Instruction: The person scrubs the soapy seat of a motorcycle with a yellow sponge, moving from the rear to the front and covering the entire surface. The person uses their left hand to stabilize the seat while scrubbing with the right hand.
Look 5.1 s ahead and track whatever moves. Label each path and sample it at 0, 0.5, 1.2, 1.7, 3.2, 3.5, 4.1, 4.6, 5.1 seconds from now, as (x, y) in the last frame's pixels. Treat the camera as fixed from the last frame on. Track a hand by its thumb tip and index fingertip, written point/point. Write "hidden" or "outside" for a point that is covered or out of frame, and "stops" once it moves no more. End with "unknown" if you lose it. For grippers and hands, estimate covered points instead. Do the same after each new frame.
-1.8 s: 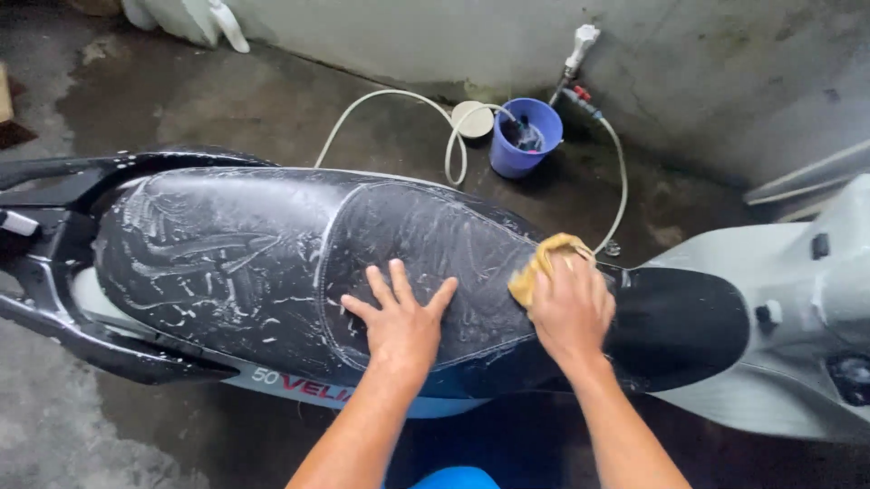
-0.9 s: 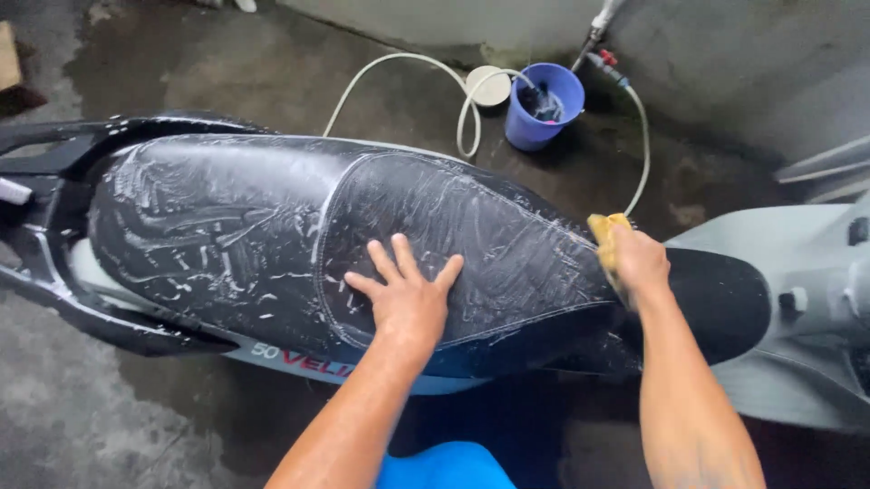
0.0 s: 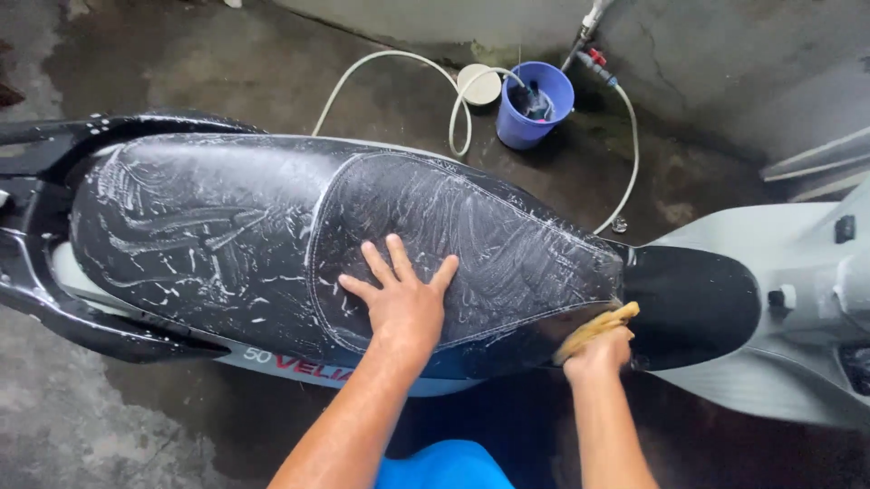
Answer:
yellow sponge cloth: (595, 333) (554, 353) (562, 220) (482, 195) (305, 141) (283, 152) (346, 130) (439, 168) (551, 220)
left hand: (419, 309)/(448, 256) (417, 307)/(447, 256) (411, 307)/(445, 256) (403, 295)/(419, 242) (399, 303)/(405, 261) (405, 287)/(419, 232) (398, 279)/(410, 244) (396, 285)/(418, 240) (394, 314)/(417, 238)
right hand: (629, 298)/(608, 305) (588, 345)/(566, 328) (558, 220)/(564, 219) (485, 182)/(489, 169) (282, 140)/(308, 139) (248, 155)/(272, 133) (333, 121)/(357, 137) (421, 167)/(447, 153) (543, 185)/(546, 192)

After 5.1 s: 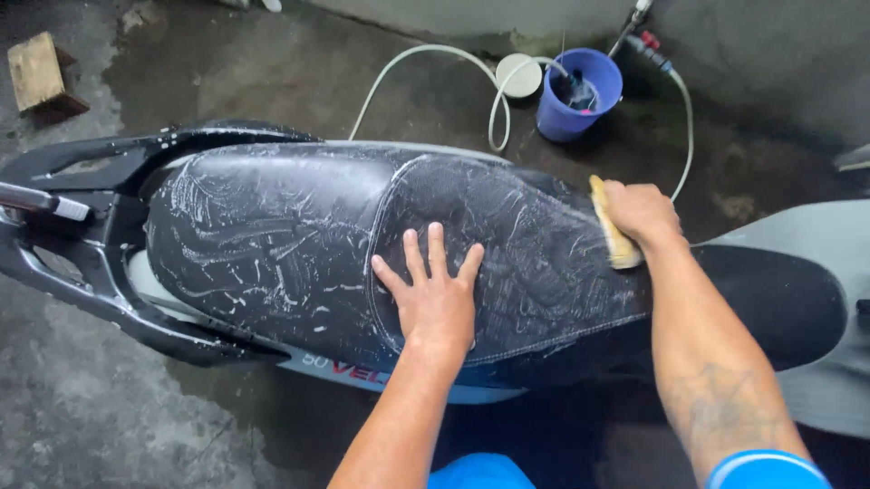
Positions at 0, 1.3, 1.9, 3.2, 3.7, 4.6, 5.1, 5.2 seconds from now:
yellow sponge cloth: (613, 224) (683, 305) (668, 296) (551, 183) (641, 248) (417, 264) (340, 287) (327, 281)
left hand: (454, 326)/(477, 248) (471, 348)/(482, 246) (466, 348)/(484, 240) (526, 274)/(505, 210) (514, 267)/(502, 214) (452, 314)/(424, 258) (367, 292)/(314, 283) (346, 289)/(290, 280)
right hand: (605, 188)/(606, 194) (715, 281)/(706, 291) (700, 276)/(693, 273) (541, 191)/(548, 181) (629, 234)/(645, 219) (452, 285)/(450, 238) (478, 336)/(514, 243) (476, 336)/(513, 243)

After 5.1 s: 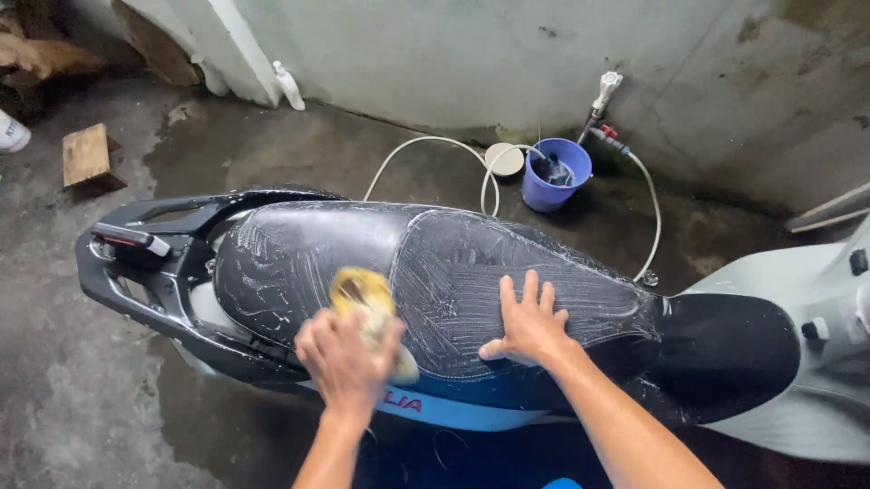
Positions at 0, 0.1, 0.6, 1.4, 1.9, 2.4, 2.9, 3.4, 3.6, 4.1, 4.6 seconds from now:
yellow sponge cloth: (367, 312) (357, 307) (273, 278) (260, 274) (170, 321) (188, 322) (261, 277) (287, 226) (275, 224) (286, 253) (294, 291)
left hand: (389, 317)/(346, 309) (372, 314)/(328, 306) (291, 269)/(253, 267) (288, 276)/(260, 273) (193, 320)/(168, 328) (204, 326)/(183, 328) (279, 255)/(254, 235) (304, 228)/(287, 199) (299, 230)/(288, 199) (305, 255)/(300, 226) (309, 298)/(309, 270)
right hand: (480, 360)/(506, 282) (478, 359)/(505, 282) (479, 359)/(509, 282) (480, 356)/(508, 281) (370, 310)/(399, 244) (352, 321)/(384, 238) (355, 324)/(390, 236) (346, 316)/(386, 227) (339, 317)/(385, 223) (336, 317)/(382, 221) (332, 316)/(380, 220)

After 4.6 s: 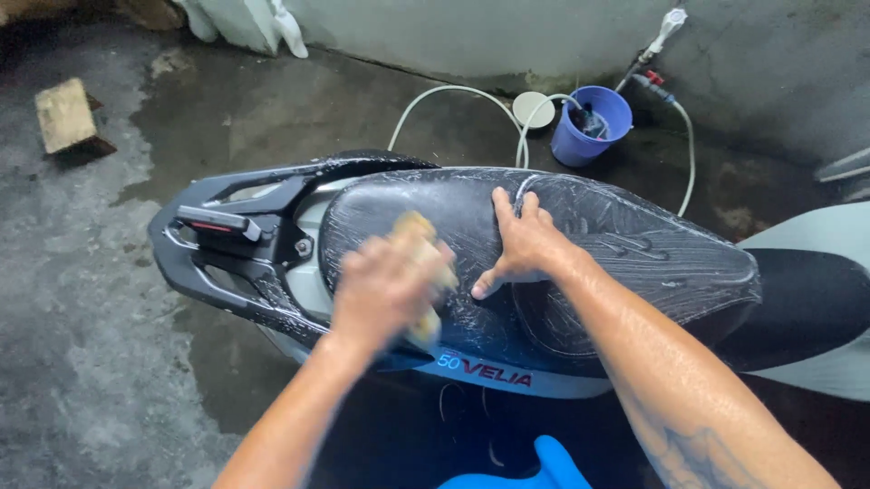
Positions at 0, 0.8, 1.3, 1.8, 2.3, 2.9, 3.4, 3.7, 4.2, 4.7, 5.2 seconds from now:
yellow sponge cloth: (419, 272) (398, 175) (413, 193) (417, 237) (390, 230) (455, 270) (402, 218) (502, 290) (400, 215) (419, 260) (419, 280)
left hand: (433, 278)/(437, 248) (426, 178)/(418, 155) (434, 204)/(432, 173) (432, 253)/(430, 225) (419, 252)/(407, 225) (460, 282)/(458, 255) (423, 235)/(418, 205) (485, 302)/(501, 276) (415, 235)/(408, 213) (422, 268)/(419, 240) (420, 297)/(414, 261)
right hand: (472, 299)/(503, 187) (473, 300)/(506, 187) (473, 299)/(506, 187) (479, 300)/(511, 191) (504, 324)/(521, 206) (533, 361)/(540, 243) (541, 366)/(558, 249) (586, 346)/(557, 251) (584, 355)/(574, 253) stops

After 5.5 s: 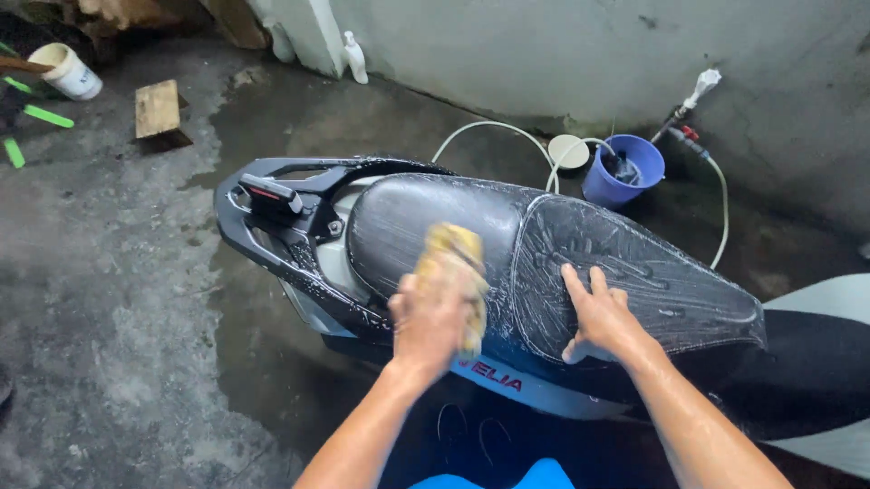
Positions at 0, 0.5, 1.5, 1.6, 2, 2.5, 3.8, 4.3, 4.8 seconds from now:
yellow sponge cloth: (453, 281) (493, 269) (425, 197) (427, 192) (432, 222) (410, 257) (408, 169) (412, 163) (406, 240)
left hand: (445, 301)/(442, 277) (503, 300)/(487, 249) (371, 332)/(360, 261) (363, 332)/(361, 259) (355, 328)/(365, 260) (352, 316)/(366, 262) (348, 321)/(364, 260) (339, 312)/(361, 259) (348, 324)/(354, 265)
right hand: (567, 370)/(569, 267) (506, 363)/(500, 264) (404, 214)/(404, 181) (411, 207)/(419, 177) (426, 242)/(424, 210) (411, 298)/(393, 258) (400, 164)/(412, 151) (396, 148)/(402, 136) (401, 265)/(399, 231)

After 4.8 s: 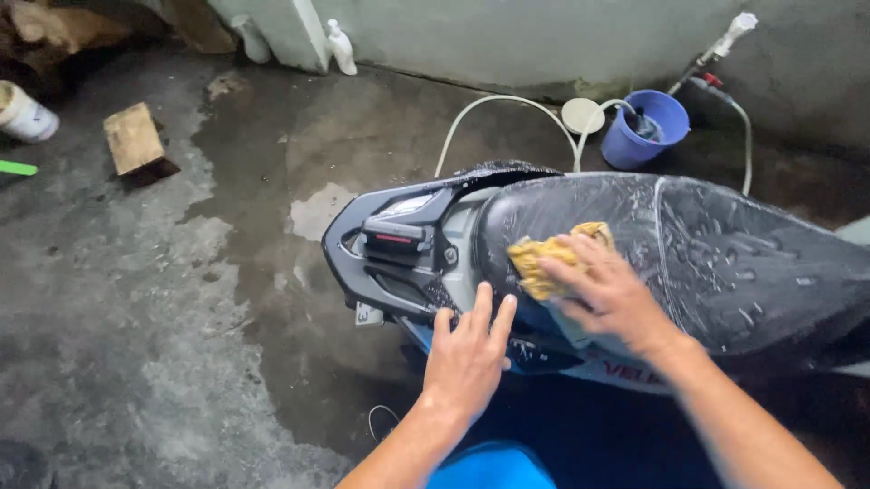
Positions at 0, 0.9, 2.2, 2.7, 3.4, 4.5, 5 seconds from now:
yellow sponge cloth: (557, 262) (559, 360) (514, 343) (517, 200) (482, 166) (498, 192) (505, 249)
left hand: (497, 360)/(508, 299) (417, 314)/(413, 304) (407, 325)/(407, 307) (420, 325)/(406, 305) (429, 333)/(408, 310) (429, 335)/(413, 310) (429, 329)/(423, 291)
right hand: (554, 289)/(550, 253) (534, 369)/(565, 358) (502, 351)/(533, 336) (499, 196)/(513, 176) (465, 165)/(475, 157) (504, 200)/(494, 181) (499, 274)/(495, 245)

